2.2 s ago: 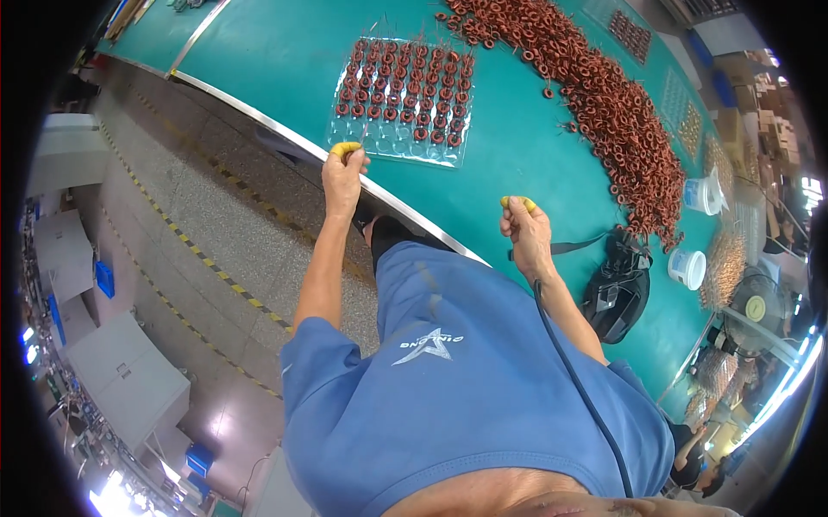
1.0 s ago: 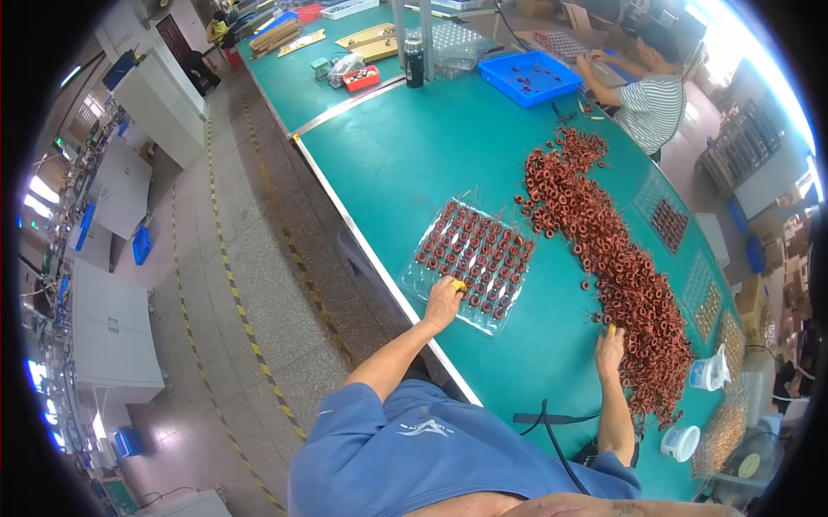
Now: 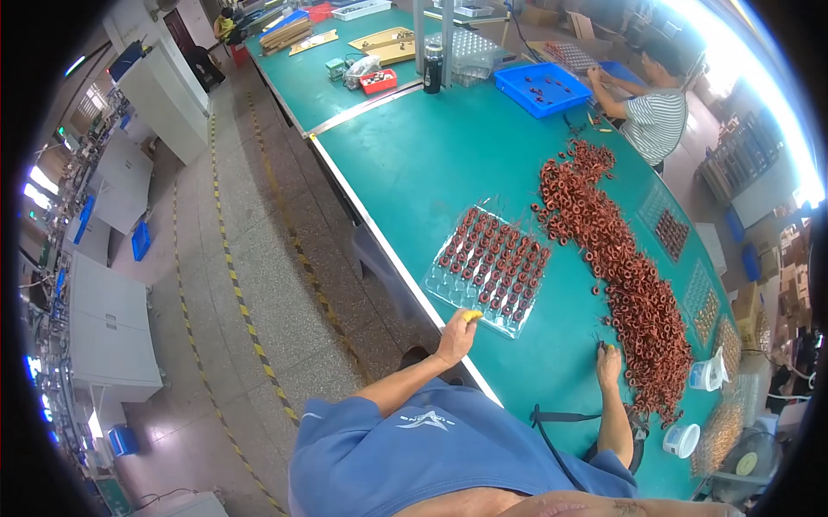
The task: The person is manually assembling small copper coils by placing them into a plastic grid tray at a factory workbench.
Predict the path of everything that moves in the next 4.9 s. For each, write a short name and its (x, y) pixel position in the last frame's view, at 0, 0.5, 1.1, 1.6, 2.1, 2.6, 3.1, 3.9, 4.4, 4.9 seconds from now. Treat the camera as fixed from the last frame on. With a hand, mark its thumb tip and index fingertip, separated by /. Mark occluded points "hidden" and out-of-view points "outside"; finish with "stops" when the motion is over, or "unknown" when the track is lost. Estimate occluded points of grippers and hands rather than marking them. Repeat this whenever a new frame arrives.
copper wire ring coil: (600, 346) (602, 348) (551, 365) (555, 367) (550, 368) (543, 364) (548, 356) (547, 348) (541, 348) (538, 345)
left hand: (477, 321)/(480, 315) (519, 349)/(523, 343) (551, 357)/(550, 370) (556, 368)/(554, 372) (551, 362)/(551, 371) (545, 357)/(546, 364) (546, 354)/(547, 358) (547, 344)/(547, 352) (542, 349)/(545, 339) (537, 348)/(540, 340)
right hand: (602, 350)/(609, 348) (598, 360)/(605, 356) (554, 363)/(555, 355) (558, 363)/(561, 357) (557, 366)/(560, 367) (553, 364)/(557, 363) (558, 358)/(561, 355) (562, 345)/(553, 345) (557, 350)/(543, 348) (550, 345)/(538, 353)

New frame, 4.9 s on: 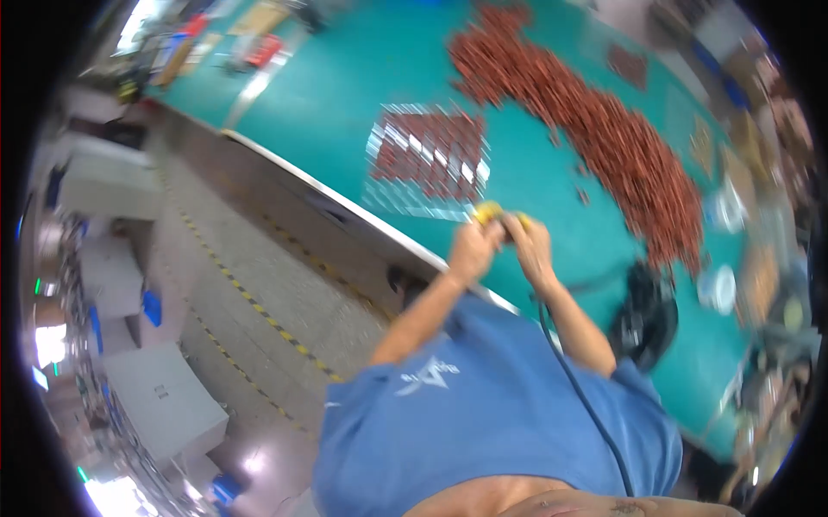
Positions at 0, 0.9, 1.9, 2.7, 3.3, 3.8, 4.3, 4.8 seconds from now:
copper wire ring coil: (498, 221) (500, 233) (506, 232) (505, 235) (499, 238) (410, 192) stops
left hand: (497, 224)/(499, 214) (502, 234)/(507, 236) (509, 246)/(503, 233) (504, 233)/(510, 230) (501, 238)/(506, 236) (419, 188)/(414, 185) (409, 187)/(405, 185) (413, 192)/(408, 187)
right hand: (509, 217)/(504, 230) (514, 223)/(510, 226) (516, 227)/(515, 238) (513, 231)/(512, 238) (509, 232)/(510, 227) (532, 233)/(526, 231) (564, 235)/(560, 233) (612, 214)/(620, 204)

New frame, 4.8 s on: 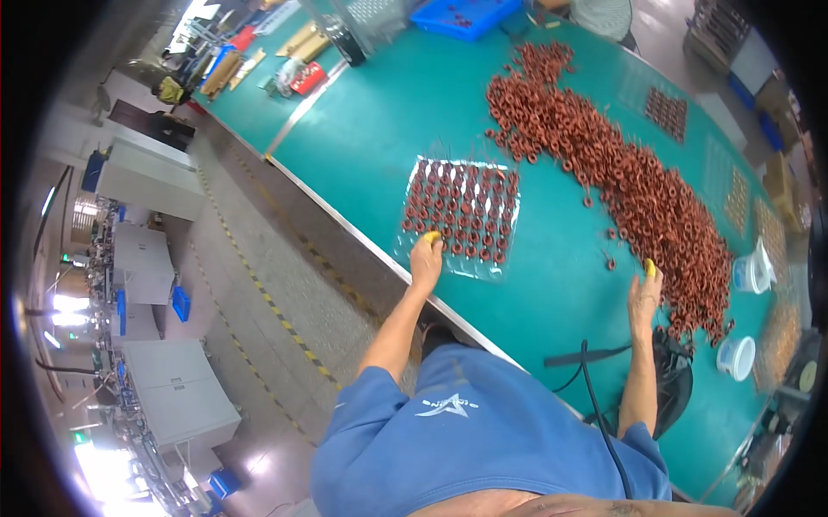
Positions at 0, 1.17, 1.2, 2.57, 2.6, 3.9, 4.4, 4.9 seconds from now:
copper wire ring coil: hidden (578, 265) (572, 268) (533, 291) (532, 291) (511, 279) (501, 278) (506, 293)
left hand: (441, 240)/(437, 234) (548, 287)/(544, 261) (555, 284)/(552, 259) (536, 282)/(542, 291) (535, 283)/(541, 291) (518, 284)/(520, 269) (508, 283)/(517, 278) (515, 299)/(524, 287)
right hand: (637, 276)/(647, 266) (605, 270)/(604, 269) (601, 272)/(601, 270) (554, 284)/(558, 282) (554, 284)/(558, 282) (536, 277)/(532, 277) (533, 271)/(538, 255) (534, 288)/(529, 287)

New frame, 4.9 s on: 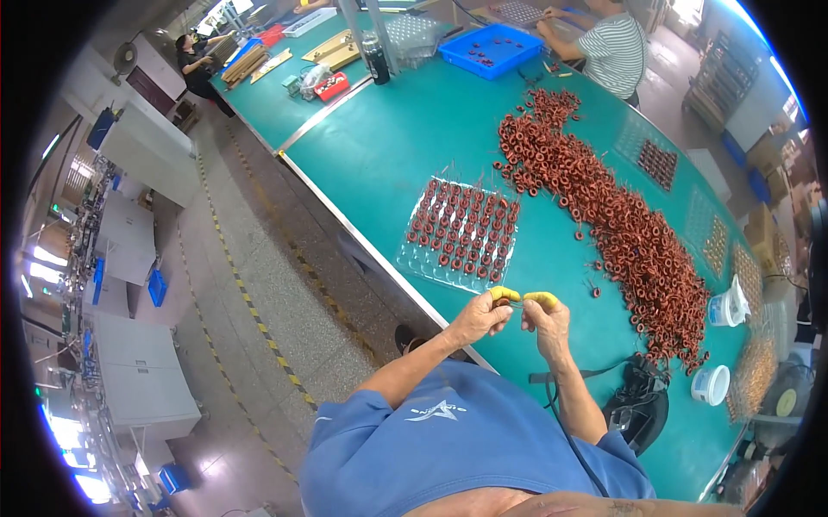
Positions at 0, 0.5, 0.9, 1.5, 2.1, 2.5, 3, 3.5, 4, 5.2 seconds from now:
copper wire ring coil: (503, 302) (515, 297) (520, 289) (520, 300) (512, 295) (510, 285) (502, 287) (498, 289) (493, 292) (424, 250)
left hand: (511, 308)/(520, 299) (521, 299)/(521, 288) (520, 294)/(521, 279) (516, 314)/(521, 299) (511, 308)/(511, 288) (511, 288)/(515, 275) (505, 285)/(514, 284) (502, 289)/(504, 285) (499, 290)/(501, 290) (425, 247)/(422, 242)
right hand: (529, 300)/(524, 300) (534, 290)/(532, 291) (533, 286)/(528, 296) (530, 293)/(524, 301) (527, 289)/(525, 298) (531, 282)/(524, 289) (525, 284)/(530, 271) (528, 281)/(530, 267) (525, 286)/(531, 273) (585, 295)/(591, 285)

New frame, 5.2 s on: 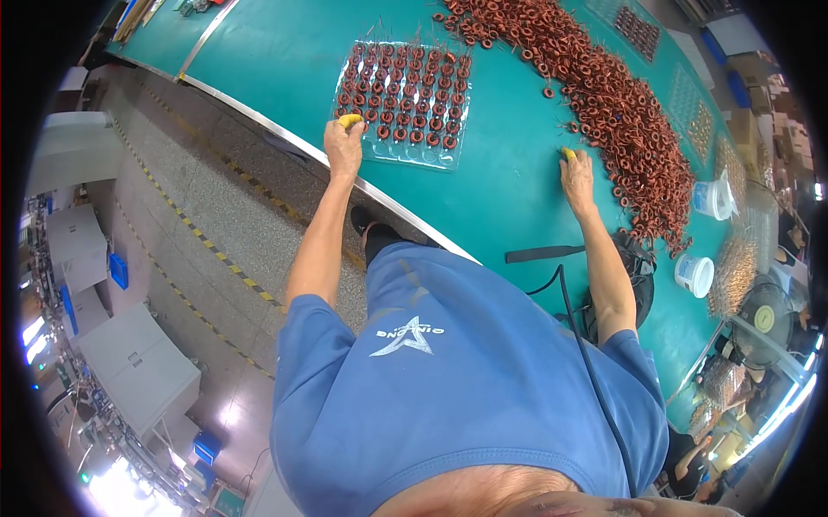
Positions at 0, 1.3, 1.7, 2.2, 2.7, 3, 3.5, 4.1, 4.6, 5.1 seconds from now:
copper wire ring coil: (571, 155) (478, 178) (478, 176) (468, 176) (454, 163) (438, 162) (445, 162) (449, 181) (447, 176) (456, 170)
left hand: (361, 123)/(357, 118) (480, 178)/(487, 181) (480, 170)/(490, 175) (471, 167)/(476, 175) (456, 162)/(464, 162) (449, 163)/(451, 149) (454, 168)/(459, 163) (448, 173)/(458, 187) (448, 175)/(459, 176) (462, 182)/(452, 167)
right hand: (562, 162)/(567, 151) (488, 165)/(482, 168) (494, 170)/(499, 172) (488, 165)/(492, 160) (496, 147)/(481, 150) (476, 157)/(468, 159) (478, 145)/(471, 158) (476, 156)/(468, 154) (477, 159)/(474, 155) (472, 162)/(471, 175)

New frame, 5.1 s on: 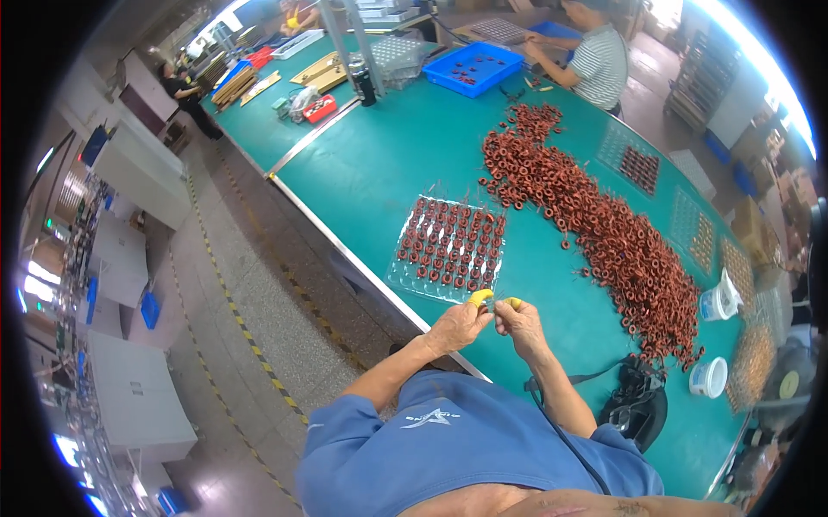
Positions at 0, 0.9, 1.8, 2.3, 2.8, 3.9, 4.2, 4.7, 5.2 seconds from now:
copper wire ring coil: (486, 308) (481, 327) (472, 314) (413, 284) (412, 267) stops
gray plastic stool: (349, 271) (349, 271) (349, 271) (349, 271) (349, 271) (349, 271) (349, 271) (349, 271) (348, 290)
left hand: (490, 316)/(483, 306) (470, 338)/(469, 325) (474, 314)/(481, 310) (423, 285)/(421, 282) (412, 268)/(410, 265) (388, 253)/(386, 245) (356, 330)/(356, 325) (343, 286)/(352, 289) (314, 305)/(323, 305)
right hand: (499, 301)/(498, 312) (485, 320)/(485, 328) (480, 304)/(479, 302) (541, 293)/(545, 289) (568, 357)/(571, 351) (478, 452)/(479, 451) (473, 425)/(474, 424) (440, 424)/(443, 429) (467, 440)/(467, 441)

